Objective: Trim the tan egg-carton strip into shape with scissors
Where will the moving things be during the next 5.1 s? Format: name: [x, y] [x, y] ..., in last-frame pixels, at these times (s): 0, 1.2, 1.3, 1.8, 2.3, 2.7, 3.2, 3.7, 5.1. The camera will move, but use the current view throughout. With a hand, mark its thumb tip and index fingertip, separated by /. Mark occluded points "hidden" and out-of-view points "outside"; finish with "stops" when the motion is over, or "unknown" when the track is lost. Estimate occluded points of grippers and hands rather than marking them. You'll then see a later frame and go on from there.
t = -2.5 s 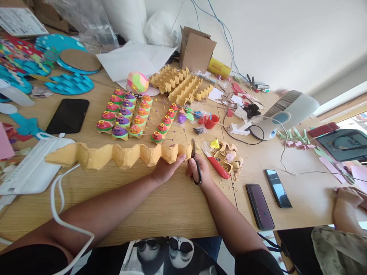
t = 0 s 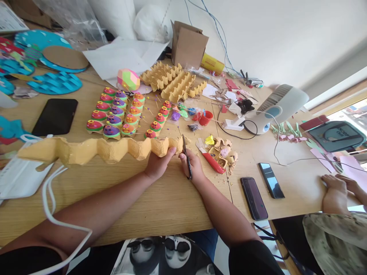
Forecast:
tan egg-carton strip: [114, 150] [119, 142] [119, 141] [119, 141] [122, 138] [129, 134] [123, 138] [118, 144] [126, 131]
left hand: [175, 147]/[172, 148] [174, 150]/[173, 155] [174, 150]/[173, 154] [174, 149]/[173, 151] [173, 149]/[172, 151] [171, 147]/[168, 150] [170, 150]/[168, 151] [172, 152]/[170, 154] [167, 146]/[163, 146]

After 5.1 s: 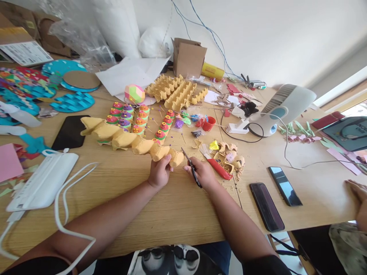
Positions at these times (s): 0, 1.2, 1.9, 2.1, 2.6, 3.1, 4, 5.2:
tan egg-carton strip: [132, 141] [144, 198] [157, 150] [153, 149] [150, 151] stops
black-handled scissors: [191, 166] [207, 159] [208, 158] [204, 159] [199, 160] stops
left hand: [171, 154]/[167, 154] [185, 159]/[184, 154] [186, 162]/[187, 154] [184, 157]/[183, 144] [169, 145]/[174, 144] [169, 148]/[175, 145] stops
right hand: [182, 166]/[189, 169] [203, 154]/[198, 158] [203, 148]/[205, 162] [200, 150]/[201, 168] [189, 159]/[192, 156] [186, 163]/[189, 158] [187, 162]/[191, 158] [189, 159]/[194, 162]

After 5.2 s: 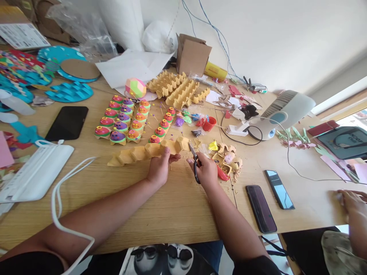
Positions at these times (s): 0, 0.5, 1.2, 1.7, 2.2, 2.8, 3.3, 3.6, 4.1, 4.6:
left hand: [168, 146]/[173, 143] [167, 146]/[173, 143] [171, 148]/[171, 142] [175, 152]/[172, 141] unknown

